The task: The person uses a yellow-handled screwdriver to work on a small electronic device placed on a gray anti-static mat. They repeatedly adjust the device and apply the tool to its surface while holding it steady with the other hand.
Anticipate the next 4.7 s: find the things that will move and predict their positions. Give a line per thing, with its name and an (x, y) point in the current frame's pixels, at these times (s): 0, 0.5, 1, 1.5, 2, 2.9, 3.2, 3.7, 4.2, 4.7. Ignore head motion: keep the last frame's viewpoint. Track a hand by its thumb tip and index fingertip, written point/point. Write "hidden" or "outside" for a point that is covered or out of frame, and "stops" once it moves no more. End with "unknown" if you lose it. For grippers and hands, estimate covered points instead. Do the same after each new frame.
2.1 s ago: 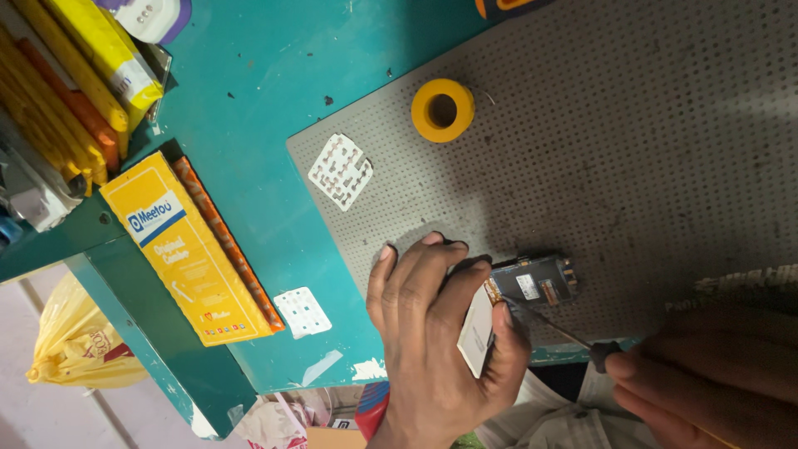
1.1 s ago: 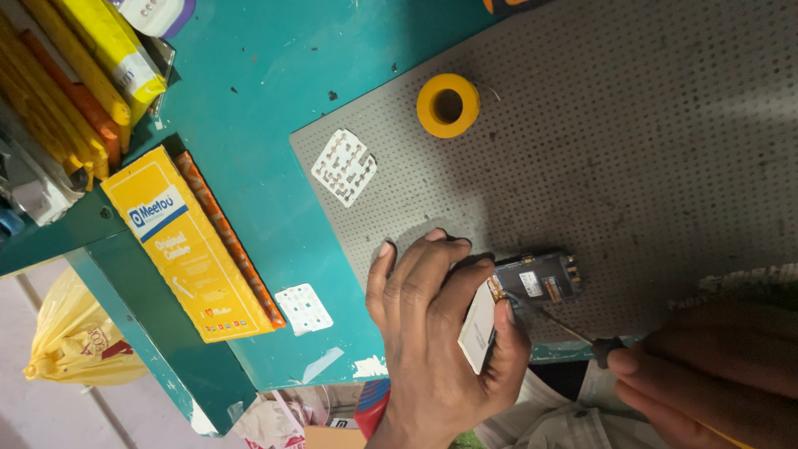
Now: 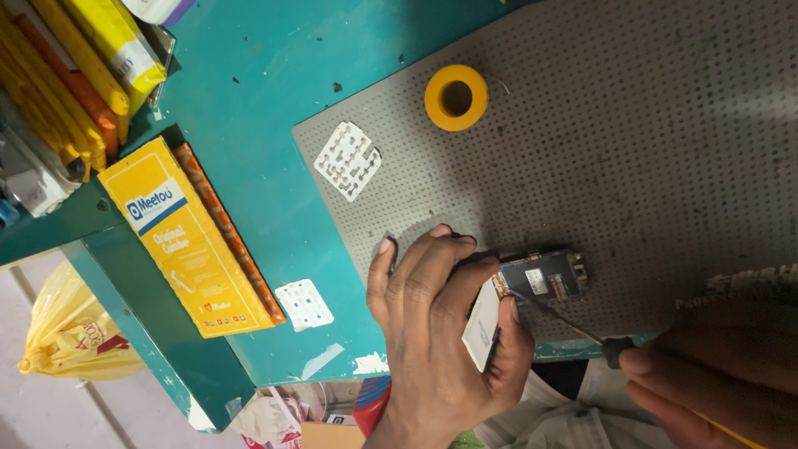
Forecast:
right hand: (625, 405)/(629, 365) (623, 405)/(624, 365) (621, 406)/(622, 365) (621, 405)/(622, 364) (622, 408)/(620, 367) (617, 398)/(617, 362) (616, 401)/(611, 362) stops

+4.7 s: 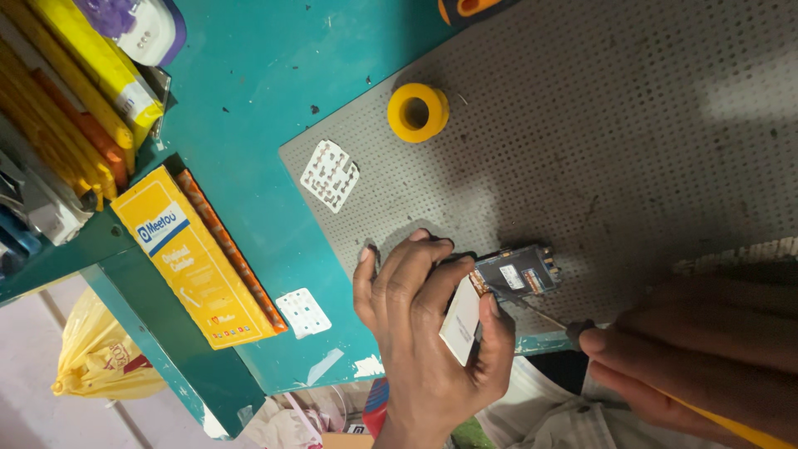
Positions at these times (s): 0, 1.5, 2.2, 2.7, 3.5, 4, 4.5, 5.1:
yellow-handled soldering iron: (636, 370) (679, 346) (662, 330) (644, 343) (640, 335) (642, 337) (639, 337) (641, 331)
phone circuit board with white-backed display: (496, 282) (495, 292) (480, 299) (469, 291) stops
left hand: (488, 295)/(457, 259) (483, 330)/(459, 277) (476, 328)/(433, 290) (468, 319)/(419, 279) (468, 318)/(428, 283) stops
right hand: (602, 389)/(590, 348) (636, 353)/(623, 307) (616, 327)/(609, 296) (598, 328)/(587, 313) (587, 331)/(574, 304) (591, 328)/(580, 305) stops

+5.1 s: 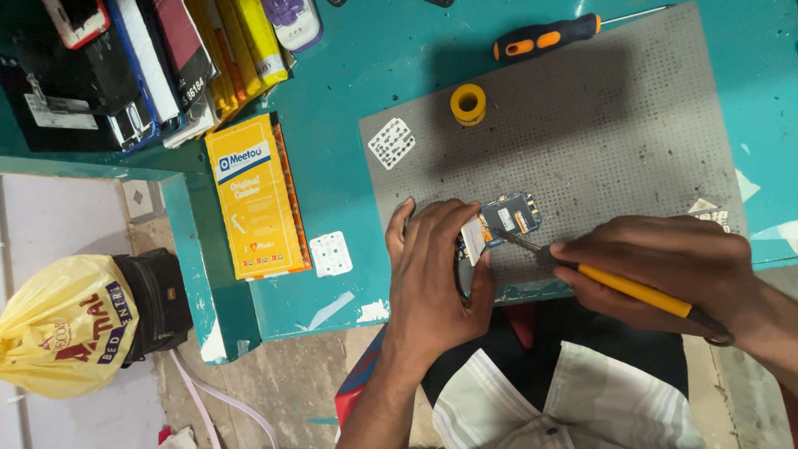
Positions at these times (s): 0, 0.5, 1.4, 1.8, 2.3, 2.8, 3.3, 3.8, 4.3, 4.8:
yellow-handled soldering iron: (602, 277) (603, 276) (605, 201) (574, 189) (571, 186) (570, 182) stops
right hand: (572, 283)/(561, 252) (573, 283)/(562, 249) (578, 194)/(577, 170) (554, 183)/(535, 157) (555, 180)/(533, 150) (553, 176)/(527, 145) (556, 175)/(530, 143) stops

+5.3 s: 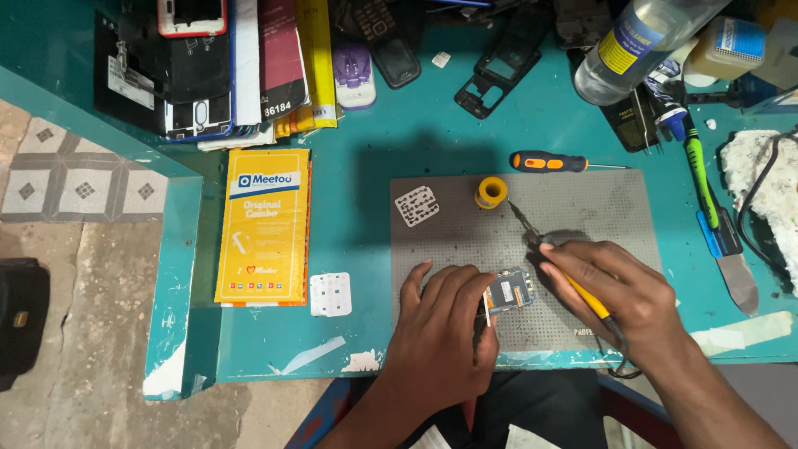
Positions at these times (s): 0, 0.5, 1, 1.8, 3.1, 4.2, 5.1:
yellow-handled soldering iron: (567, 277) (573, 277) (571, 275) (570, 276) (639, 390) (625, 408) (627, 416)
left hand: (486, 328)/(486, 275) (487, 329)/(486, 276) (486, 328)/(487, 275) (486, 330)/(486, 276) (492, 355)/(489, 296) (494, 344)/(491, 298) (495, 343)/(492, 299)
right hand: (552, 271)/(544, 243) (556, 273)/(551, 245) (556, 272)/(548, 244) (555, 273)/(547, 244) (606, 400)/(608, 366) (596, 411)/(594, 378) (599, 420)/(595, 386)

